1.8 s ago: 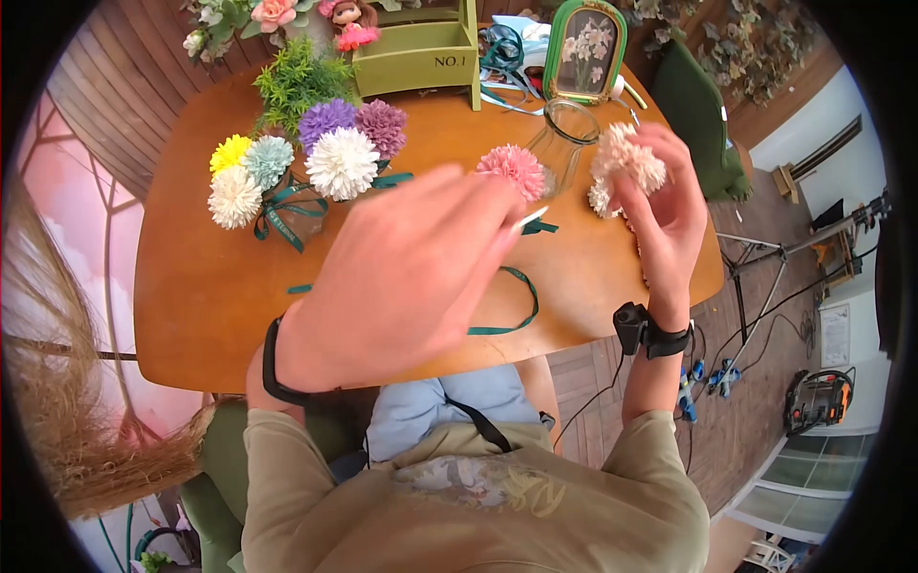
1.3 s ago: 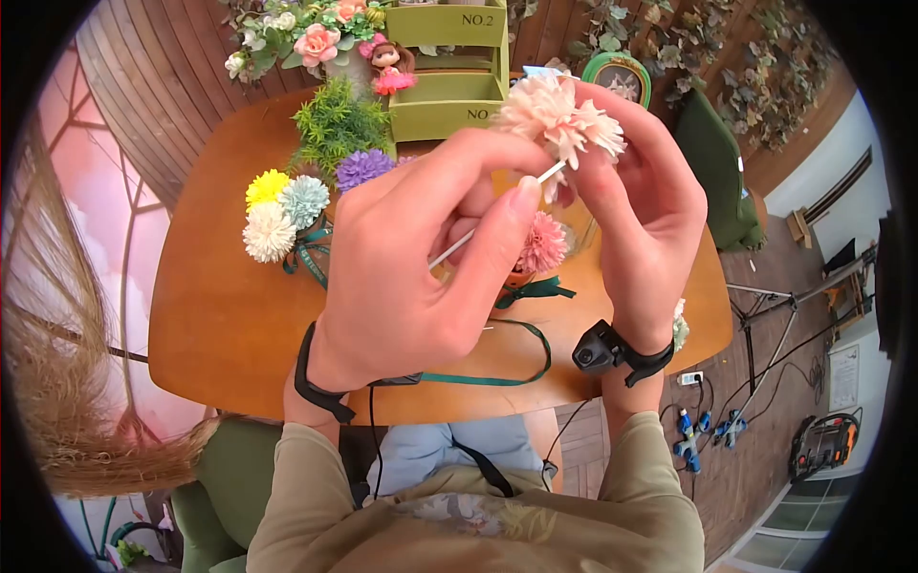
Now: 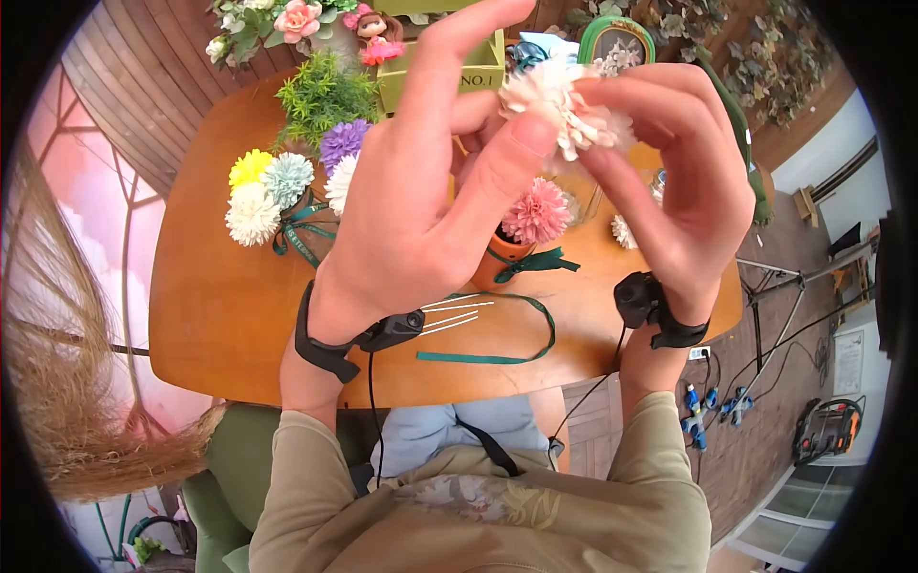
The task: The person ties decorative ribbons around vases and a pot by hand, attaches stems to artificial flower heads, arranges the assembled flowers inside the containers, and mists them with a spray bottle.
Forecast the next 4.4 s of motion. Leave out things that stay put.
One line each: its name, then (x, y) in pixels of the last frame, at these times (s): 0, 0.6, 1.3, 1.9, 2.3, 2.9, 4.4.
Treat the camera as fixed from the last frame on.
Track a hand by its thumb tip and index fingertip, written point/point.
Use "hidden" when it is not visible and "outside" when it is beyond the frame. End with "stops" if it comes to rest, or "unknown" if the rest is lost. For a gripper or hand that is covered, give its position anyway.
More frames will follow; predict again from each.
cream-peach flower head: (562, 107) (493, 147) (509, 202) (493, 202) stops
white flower head: (624, 231) (624, 231) (624, 231) (624, 231) (602, 269) (657, 240) (637, 64)
thin white stem: hidden hidden hidden hidden (469, 306) (485, 312) (568, 141)
left hand: (537, 144)/(525, 35) (497, 168)/(483, 126) (530, 249)/(530, 156) (540, 319)/(537, 309) (444, 337)/(450, 324) (450, 327)/(454, 323) (537, 164)/(560, 117)
right hand: (581, 159)/(592, 85) (549, 231)/(545, 176) (579, 149)/(588, 118) (633, 254)/(641, 227) (610, 279)/(621, 262) (655, 246)/(659, 199) (632, 102)/(635, 22)

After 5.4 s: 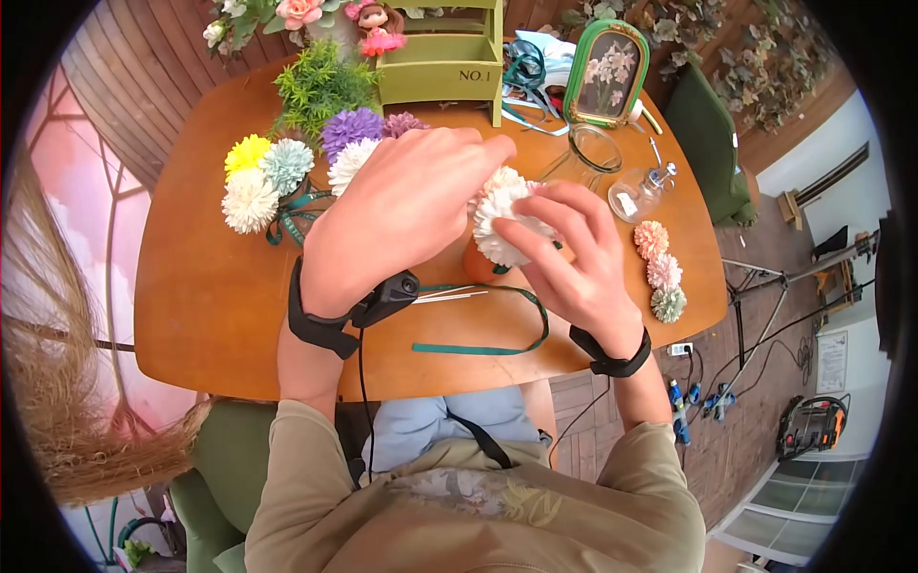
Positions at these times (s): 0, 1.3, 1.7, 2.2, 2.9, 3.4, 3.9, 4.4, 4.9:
white flower head: (509, 226) (463, 162) (475, 171) stops
orange pot with ribbon bow: (483, 264) (459, 213) stops
clear flared glass vase: (584, 160) (584, 160) (584, 160) (574, 177) (514, 262) stops
teal printed ribbon: (545, 319) (545, 319) (545, 319) (545, 319) (545, 319) (523, 319) (558, 176) (520, 234) (510, 313)
left hand: (469, 179)/(495, 152) (411, 116)/(431, 78) (411, 126)/(431, 87) (440, 172)/(450, 141) (425, 307)/(433, 291) (427, 307)/(429, 305) (452, 216)/(443, 214) (474, 297)/(471, 300) (506, 318)/(508, 315)
right hand: (527, 255)/(510, 224) (458, 210)/(464, 179) (510, 228)/(522, 200) (559, 193)/(591, 158) (499, 293)/(539, 237) (541, 326)/(549, 322) (612, 179)/(613, 180) (570, 285)/(562, 292) (533, 308)/(520, 310)

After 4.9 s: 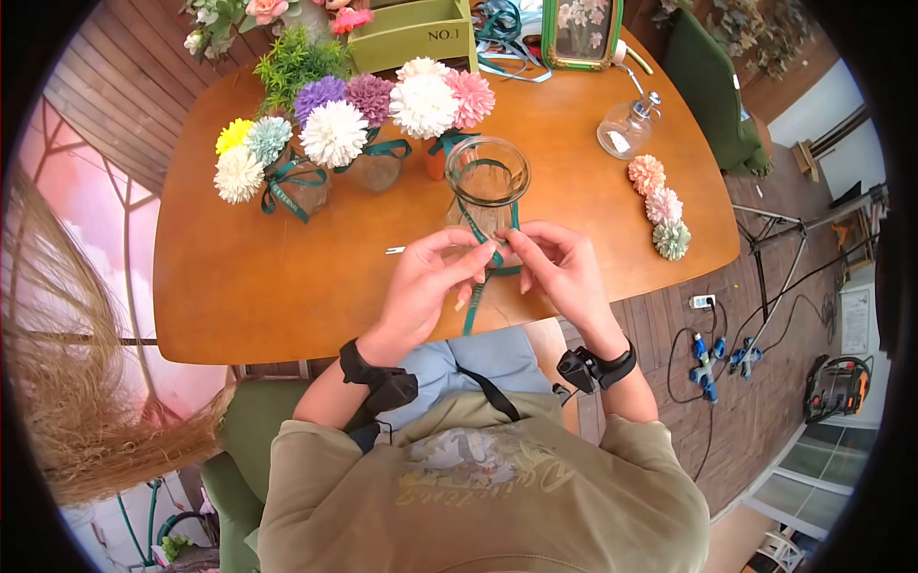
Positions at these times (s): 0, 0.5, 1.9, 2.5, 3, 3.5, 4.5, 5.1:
teal printed ribbon: (491, 248) (491, 261) (479, 233) (463, 211) (483, 218) (488, 219) (491, 223) (501, 246)
left hand: (482, 250)/(485, 247) (478, 241)/(472, 250) (479, 255)/(487, 229) (413, 210)/(404, 198) (422, 267)/(432, 240) (439, 226)/(429, 219) (453, 228)/(445, 226) (499, 259)/(501, 255)
right hand: (511, 240)/(501, 244) (511, 250)/(490, 260) (498, 254)/(496, 250) (515, 231)/(515, 223) (536, 210)/(536, 210) (544, 212)/(546, 214) (550, 221)/(554, 218) (519, 254)/(518, 257)

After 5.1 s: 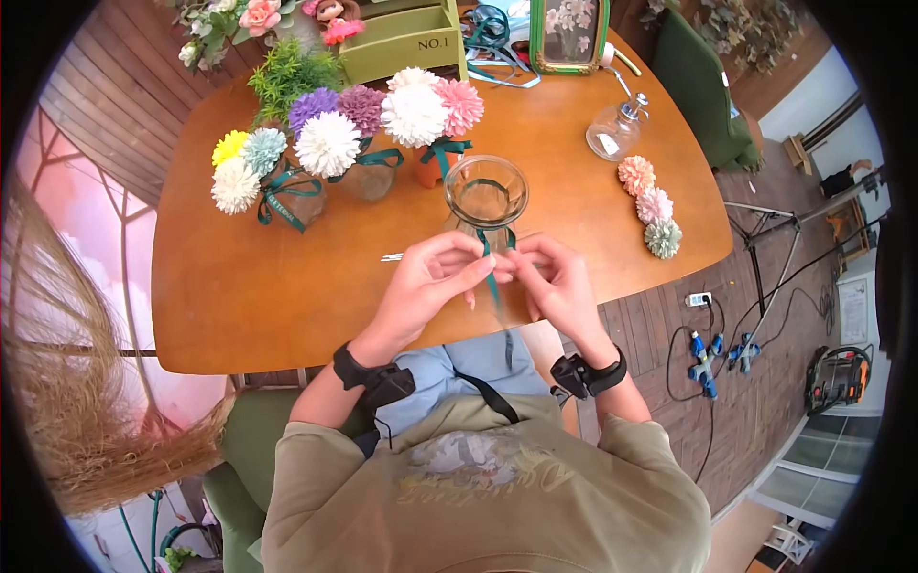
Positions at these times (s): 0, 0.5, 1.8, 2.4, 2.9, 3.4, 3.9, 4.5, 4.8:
teal printed ribbon: (489, 248) (485, 255) (483, 262) (486, 249) (482, 246) (488, 229) (488, 229) (486, 246) (489, 245)
left hand: (491, 263)/(493, 259) (473, 256)/(464, 258) (467, 245)/(467, 253) (472, 257)/(479, 240) (467, 259)/(467, 252) (420, 239)/(421, 237) (439, 232)/(437, 229) (477, 275)/(475, 271) (484, 274)/(482, 266)
right hand: (511, 257)/(510, 260) (499, 266)/(494, 277) (491, 279)/(495, 268) (492, 264)/(488, 256) (497, 256)/(491, 249) (541, 221)/(536, 220) (536, 228)/(536, 228) (501, 275)/(500, 268) (501, 259)/(499, 253)

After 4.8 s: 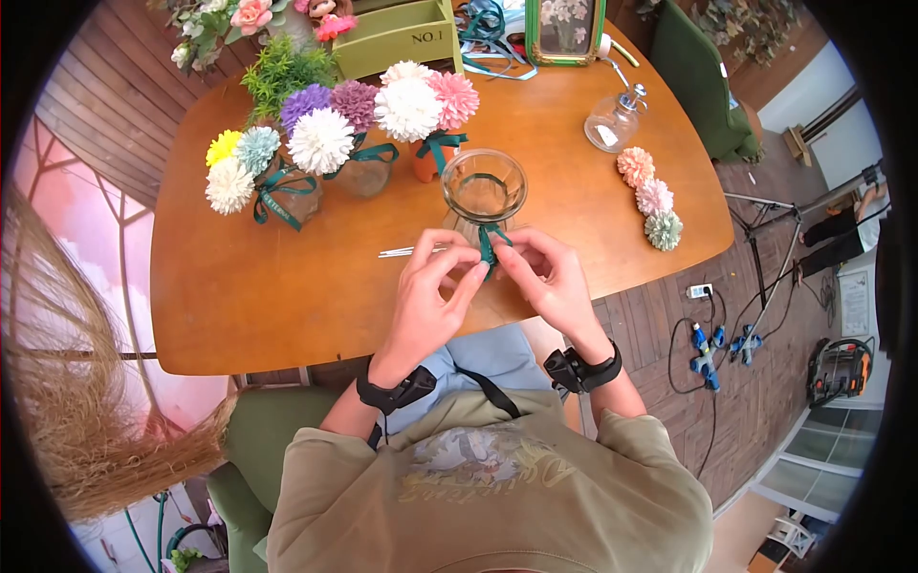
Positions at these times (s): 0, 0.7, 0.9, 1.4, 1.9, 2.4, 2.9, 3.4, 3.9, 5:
sage green flower head: (663, 229) (663, 229) (663, 229) (663, 229) (663, 229) (663, 229) (663, 229) (663, 229) (662, 226) (655, 168)
thin white stem: hidden hidden hidden hidden hidden hidden hidden hidden (400, 253) (329, 170)
left hand: (482, 269)/(480, 260) (477, 262)/(474, 261) (479, 255)/(481, 256) (480, 243)/(491, 241) (481, 237)/(481, 235) (477, 255)/(472, 238) (430, 248)/(438, 241) (427, 242)/(429, 233) (409, 269)/(408, 260) (322, 190)/(330, 175)
right hand: (499, 254)/(498, 247) (503, 254)/(500, 237) (507, 256)/(504, 238) (499, 260)/(502, 247) (503, 245)/(506, 229) (499, 254)/(498, 242) (528, 227)/(530, 213) (532, 228)/(529, 218) (662, 211)/(683, 200) (643, 155)/(662, 126)

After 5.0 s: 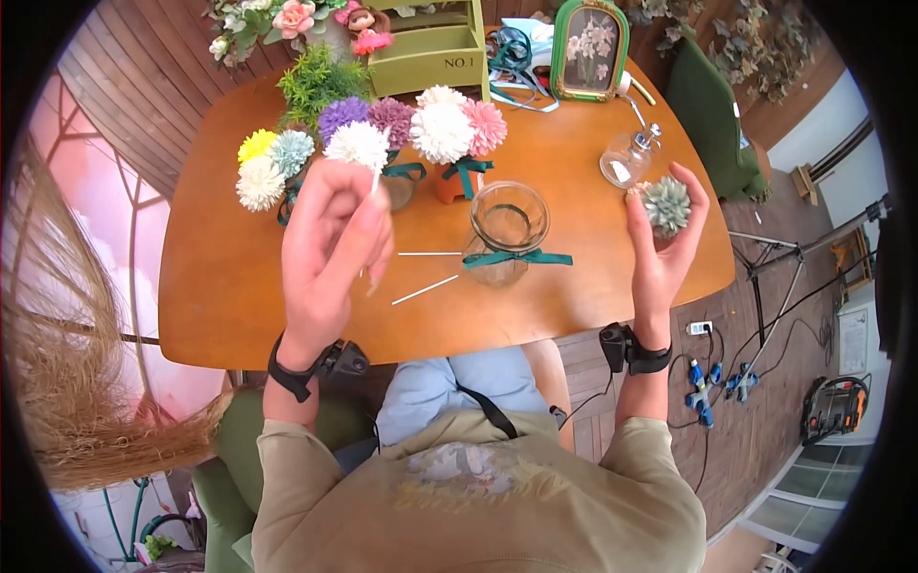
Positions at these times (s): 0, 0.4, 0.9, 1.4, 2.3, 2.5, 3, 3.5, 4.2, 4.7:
sage green flower head: (664, 206) (607, 78) (547, 47) (544, 69) (525, 104) (527, 101) (559, 188) (545, 194) stops
pale pink flower head: (660, 232) (660, 232) (660, 232) (660, 232) (660, 232) (660, 232) (660, 232) (660, 232) (656, 240) (616, 92)
thin white stem: (376, 182) (518, 65) (453, 116) (462, 122) (466, 151) (472, 150) (512, 200) (512, 218) hidden hidden
thin white stem: (425, 289) (425, 289) (425, 289) (425, 289) (425, 289) (425, 289) (425, 289) (457, 281) (414, 244) (535, 113)
left hand: (370, 199)/(376, 187) (492, 85)/(498, 83) (476, 100)/(480, 81) (482, 110)/(507, 78) (485, 145)/(496, 122) (491, 144)/(499, 113) (439, 246)/(435, 237) (428, 292)/(442, 274) (402, 260)/(409, 243) (504, 142)/(520, 128)
right hand: (653, 194)/(673, 167) (638, 55)/(570, 45) (564, 34)/(495, 22) (557, 61)/(499, 36) (533, 134)/(464, 70) (533, 149)/(475, 62) (552, 200)/(541, 158) (565, 237)/(592, 138) (649, 243)/(666, 226) (623, 114)/(639, 65)

